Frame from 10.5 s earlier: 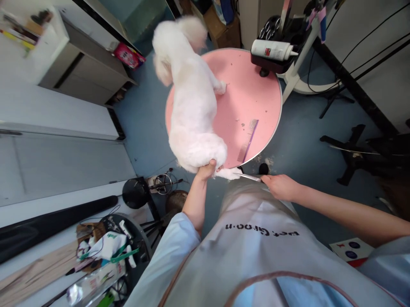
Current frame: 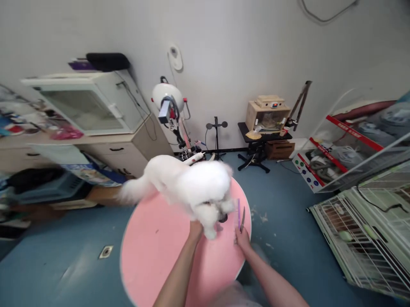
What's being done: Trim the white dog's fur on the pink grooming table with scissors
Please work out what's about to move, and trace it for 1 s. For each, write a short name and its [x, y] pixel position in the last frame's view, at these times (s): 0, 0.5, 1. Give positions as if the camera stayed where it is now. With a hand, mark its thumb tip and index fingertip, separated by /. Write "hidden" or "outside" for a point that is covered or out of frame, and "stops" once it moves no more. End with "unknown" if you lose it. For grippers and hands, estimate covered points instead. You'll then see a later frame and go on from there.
purple grooming comb: [238, 217] [244, 205] [253, 198]
silver grooming scissors: [243, 222] [253, 211] [263, 204]
right hand: [233, 223]/[235, 229] [248, 217]/[249, 222] [261, 210]/[258, 215]

